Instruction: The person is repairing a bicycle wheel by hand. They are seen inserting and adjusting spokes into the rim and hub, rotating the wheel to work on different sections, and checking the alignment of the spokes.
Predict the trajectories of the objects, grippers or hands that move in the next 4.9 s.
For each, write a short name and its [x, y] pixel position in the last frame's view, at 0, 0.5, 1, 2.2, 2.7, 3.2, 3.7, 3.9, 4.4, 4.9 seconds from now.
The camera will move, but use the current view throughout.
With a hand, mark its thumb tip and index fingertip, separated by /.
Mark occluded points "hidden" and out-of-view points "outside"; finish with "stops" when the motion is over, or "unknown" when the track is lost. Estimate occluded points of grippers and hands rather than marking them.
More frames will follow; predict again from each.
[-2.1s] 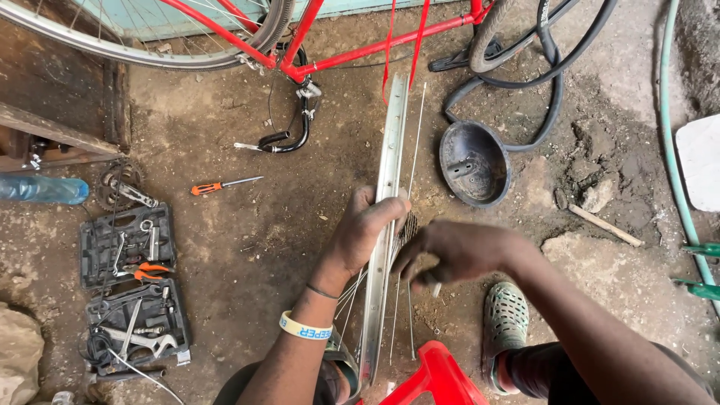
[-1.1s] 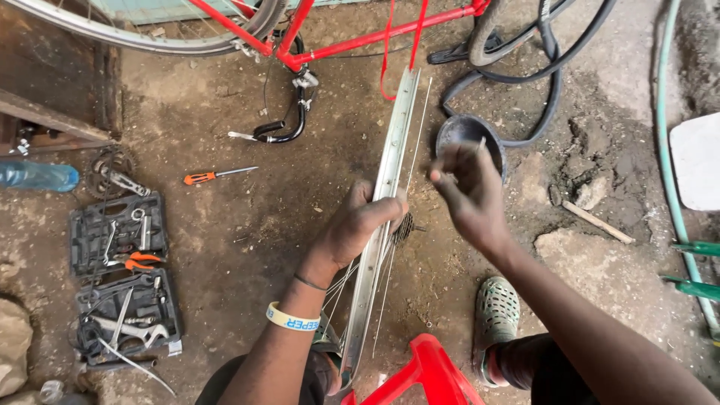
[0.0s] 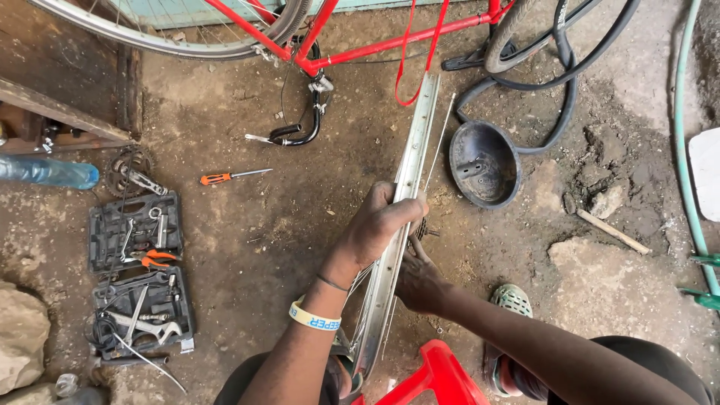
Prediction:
silver bicycle wheel without tire: [397, 228] [406, 227] [391, 225] [381, 215] [383, 224] [390, 228] [391, 226] [410, 212] [397, 204] [415, 190]
left hand: [429, 212]/[416, 232] [443, 217]/[430, 232] [424, 200]/[411, 219] [376, 178]/[370, 204] [393, 182]/[378, 200] [405, 199]/[400, 194] [391, 207]/[395, 188] [399, 215]/[407, 187] [363, 215]/[366, 173] [373, 208]/[381, 175]
right hand: [397, 289]/[392, 277] [390, 278]/[384, 267] [399, 273]/[403, 270] [428, 349]/[429, 343] [404, 284]/[390, 306] [386, 355]/[393, 350] [373, 364]/[377, 347] [360, 331]/[375, 318] [337, 285]/[340, 291] [371, 241]/[383, 249]

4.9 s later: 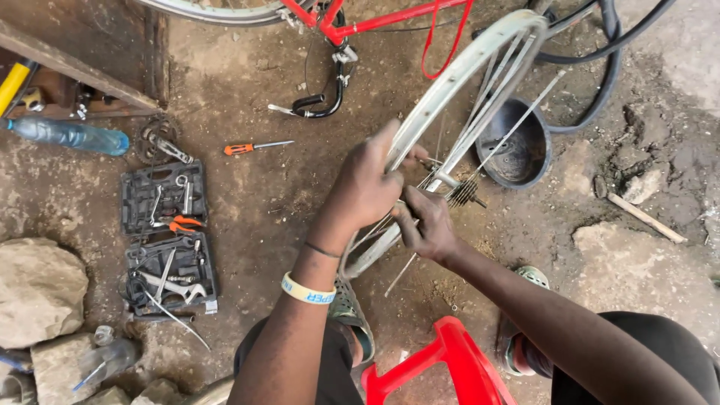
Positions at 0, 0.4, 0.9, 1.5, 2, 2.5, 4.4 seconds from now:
silver bicycle wheel without tire: [441, 158] [417, 140] [397, 141] [393, 147] [403, 147] [404, 153] [500, 106]
left hand: [398, 174]/[408, 140] [403, 152]/[392, 141] [404, 138]/[391, 130] [422, 134]/[388, 116] [416, 144]/[402, 144] [417, 149]/[403, 154] [468, 136]/[485, 128]
right hand: [393, 209]/[404, 219] [437, 169]/[434, 196] [417, 321]/[398, 272] [402, 189]/[405, 182] [400, 200]/[401, 203] [382, 239]/[381, 231] [479, 212]/[480, 212]

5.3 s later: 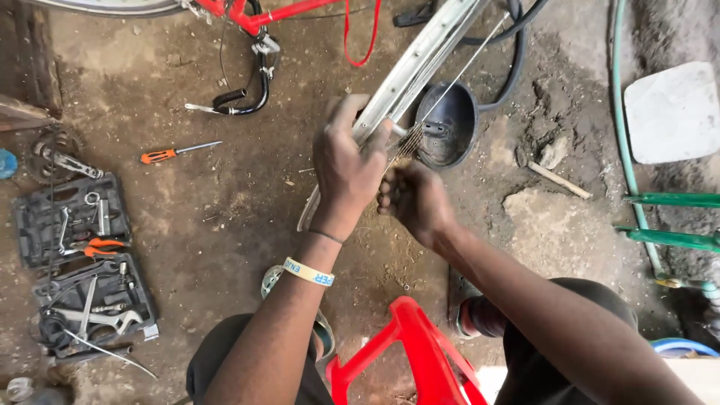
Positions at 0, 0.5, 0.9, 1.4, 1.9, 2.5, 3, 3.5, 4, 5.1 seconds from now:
silver bicycle wheel without tire: [394, 118] [349, 122] [316, 122] [323, 111] [341, 122] [344, 181] [307, 141] [311, 135] [307, 135] [313, 132]
left hand: [385, 123]/[374, 102] [312, 120]/[296, 105] [292, 130]/[274, 112] [305, 120]/[299, 97] [344, 136]/[337, 104] [316, 122]/[336, 119] [281, 88]/[300, 87] [288, 90]/[308, 87] [284, 88]/[302, 86] [332, 128]/[332, 134]
right hand: [396, 177]/[390, 186] [349, 171]/[350, 175] [386, 172]/[376, 158] [375, 157]/[363, 157] [358, 206]/[373, 209] [419, 191]/[441, 183] [417, 132]/[430, 134] [360, 185]/[360, 164] [367, 186]/[375, 190] [371, 163]/[366, 155]

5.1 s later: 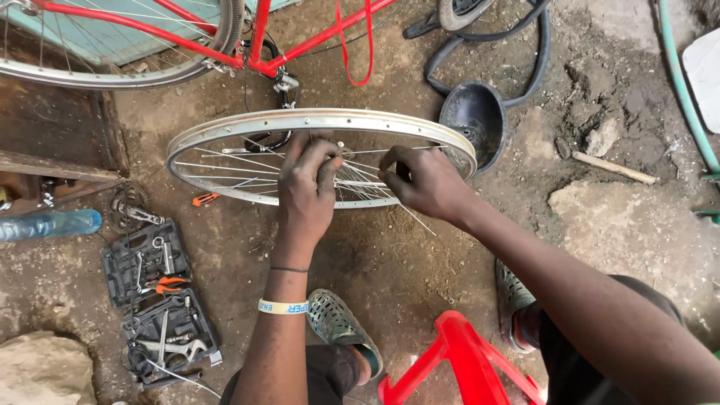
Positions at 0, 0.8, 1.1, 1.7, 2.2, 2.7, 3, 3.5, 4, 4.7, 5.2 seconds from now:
silver bicycle wheel without tire: [323, 159] [319, 173] [310, 170] [313, 170] [303, 168] [302, 166] [300, 167] [303, 175] [291, 179] stops
left hand: [338, 154]/[340, 159] [280, 158]/[297, 175] [247, 161]/[268, 177] [266, 156]/[285, 178] [275, 153]/[291, 181] [268, 143]/[288, 165] [244, 135]/[270, 154] [278, 130]/[286, 166] [250, 132]/[266, 152] [253, 120]/[260, 145] [302, 121]/[304, 136]
right hand: [385, 178]/[379, 170] [365, 199]/[383, 198] [378, 198]/[395, 200] [389, 170]/[377, 174] [367, 159]/[333, 183] [399, 140]/[362, 164] [402, 147]/[363, 167] [398, 132]/[366, 157] [425, 146]/[377, 163] [427, 127]/[392, 156] [304, 125]/[299, 134]

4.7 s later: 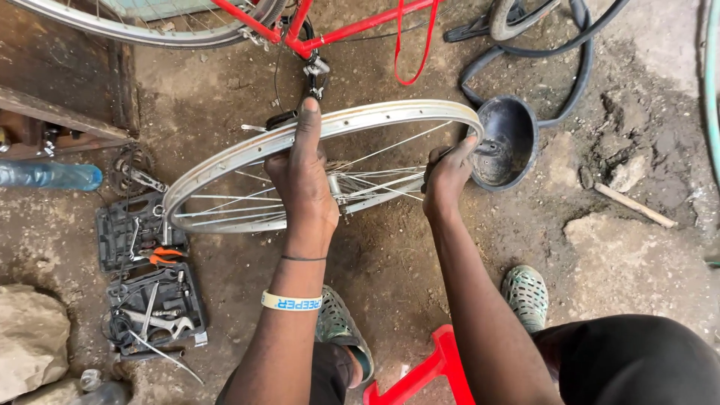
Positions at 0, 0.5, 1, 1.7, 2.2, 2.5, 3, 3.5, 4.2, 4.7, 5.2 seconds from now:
silver bicycle wheel without tire: [326, 169] [340, 165] [349, 169] [342, 168] [352, 166] [344, 167] [352, 167] [355, 162] [338, 178] [348, 168] [344, 172]
left hand: [317, 96]/[316, 125] [368, 106]/[362, 122] [364, 126]/[363, 147] [353, 121]/[347, 138] [363, 122]/[344, 134] [356, 123]/[349, 141] [359, 122]/[356, 140] [361, 122]/[352, 142] [362, 121]/[350, 141] [365, 118]/[349, 134] [368, 125]/[353, 144]
right hand: [475, 135]/[431, 159] [350, 112]/[341, 120] [322, 165]/[323, 151] [398, 154]/[390, 160] [367, 128]/[357, 135] [351, 134]/[344, 133] [390, 198]/[397, 196] [365, 193]/[372, 189] [419, 216]/[421, 218] [418, 223]/[420, 224] [440, 253]/[444, 249]

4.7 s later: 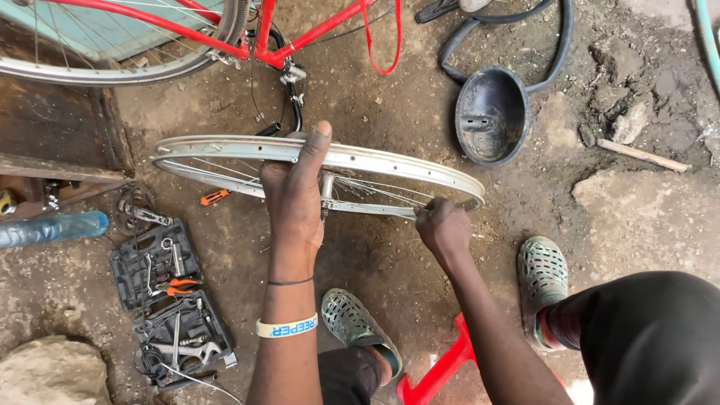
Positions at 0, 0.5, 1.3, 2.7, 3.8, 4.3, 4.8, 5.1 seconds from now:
silver bicycle wheel without tire: [323, 180] [319, 184] [317, 185] [315, 180] [320, 183] [312, 179] [296, 181] [286, 177]
left hand: [328, 126]/[317, 145] [333, 133]/[324, 154] [338, 137]/[328, 158] [263, 139]/[266, 160] [258, 153]/[252, 165] [268, 135]/[268, 152] [261, 122]/[275, 153] [216, 135]/[258, 139]
right hand: [416, 214]/[419, 216] [443, 242]/[447, 236] [447, 247]/[457, 238] [392, 205]/[393, 209] [400, 204]/[392, 217] [378, 180]/[366, 181] [398, 150]/[382, 160] [396, 152]/[396, 155]

